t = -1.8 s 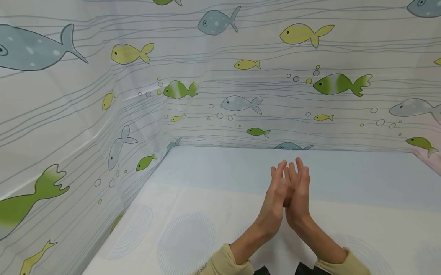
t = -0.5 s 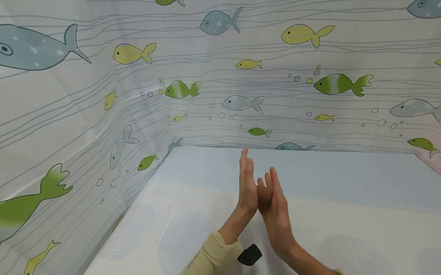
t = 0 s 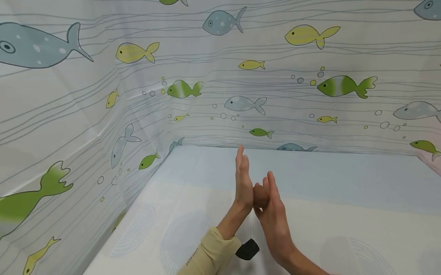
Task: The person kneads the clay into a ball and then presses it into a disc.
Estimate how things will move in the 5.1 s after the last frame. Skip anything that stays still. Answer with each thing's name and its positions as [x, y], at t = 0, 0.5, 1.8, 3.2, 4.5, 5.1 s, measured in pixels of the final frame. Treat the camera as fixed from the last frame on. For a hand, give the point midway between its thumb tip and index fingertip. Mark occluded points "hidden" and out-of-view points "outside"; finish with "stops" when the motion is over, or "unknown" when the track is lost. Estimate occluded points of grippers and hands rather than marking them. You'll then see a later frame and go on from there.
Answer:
brown clay ball: [260, 196] [275, 196] [291, 197] [264, 198] [293, 198] [296, 197]
right hand: [268, 182] [287, 167] [300, 165] [272, 180] [306, 162] [308, 163]

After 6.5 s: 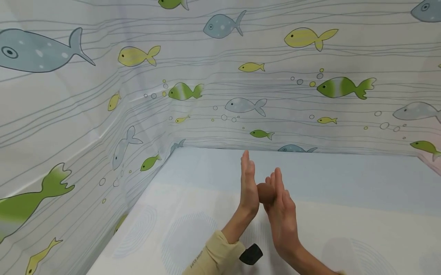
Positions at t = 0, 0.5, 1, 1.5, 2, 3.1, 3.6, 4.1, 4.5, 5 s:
brown clay ball: [266, 193] [268, 194] [285, 198] [297, 195] [294, 195] [267, 194] [267, 194] [274, 195] [290, 195] [295, 193]
left hand: [245, 156] [249, 159] [273, 170] [287, 176] [279, 173] [245, 158] [246, 158] [260, 164] [278, 172] unknown
right hand: [278, 179] [279, 177] [298, 169] [314, 161] [307, 163] [274, 180] [275, 180] [286, 172] [303, 165] [307, 164]

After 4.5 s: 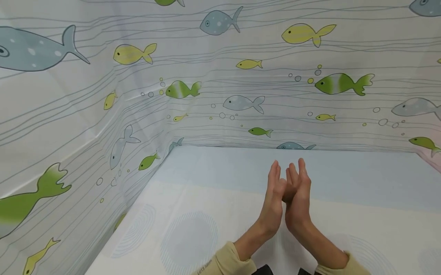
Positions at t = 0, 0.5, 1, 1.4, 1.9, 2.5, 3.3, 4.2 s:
brown clay ball: [288, 193] [293, 191] [288, 192] [279, 192] [266, 191] [263, 191] [286, 191] [285, 193]
right hand: [301, 163] [305, 162] [297, 165] [286, 169] [273, 175] [272, 174] [297, 162] [287, 166]

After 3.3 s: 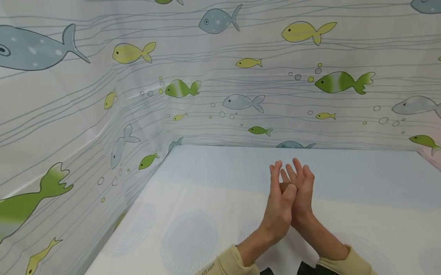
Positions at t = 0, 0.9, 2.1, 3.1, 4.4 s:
brown clay ball: [287, 189] [285, 192] [267, 187] [293, 189] [271, 188]
left hand: [284, 171] [274, 166] [249, 156] [287, 175] [256, 159]
right hand: [297, 161] [287, 165] unknown

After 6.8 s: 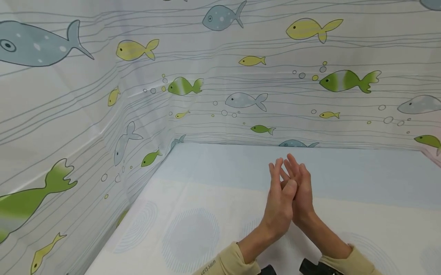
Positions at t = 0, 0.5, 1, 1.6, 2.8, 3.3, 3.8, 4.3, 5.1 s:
brown clay ball: [288, 187] [271, 186] [265, 188] [277, 190] [291, 189] [272, 189] [265, 189] [271, 190] [296, 190]
left hand: [283, 168] [257, 155] [247, 150] [264, 161] [284, 170] [257, 155] unknown
right hand: [292, 158] [275, 170] [270, 174] [284, 164] [297, 156] [276, 168] [272, 172] [278, 167] [310, 152]

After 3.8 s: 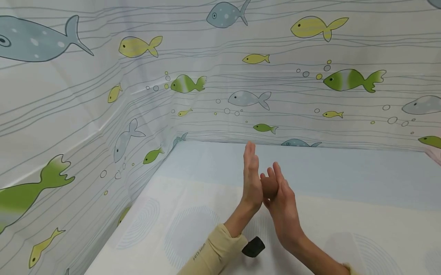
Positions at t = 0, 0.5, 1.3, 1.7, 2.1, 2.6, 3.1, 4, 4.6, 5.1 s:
brown clay ball: [269, 187] [275, 189] [301, 189] [299, 189] [286, 189] [271, 189] [271, 189] [297, 190] [305, 188] [291, 189]
right hand: [276, 170] [283, 166] [315, 150] [310, 153] [289, 162] [274, 170] [276, 173] [305, 155] unknown

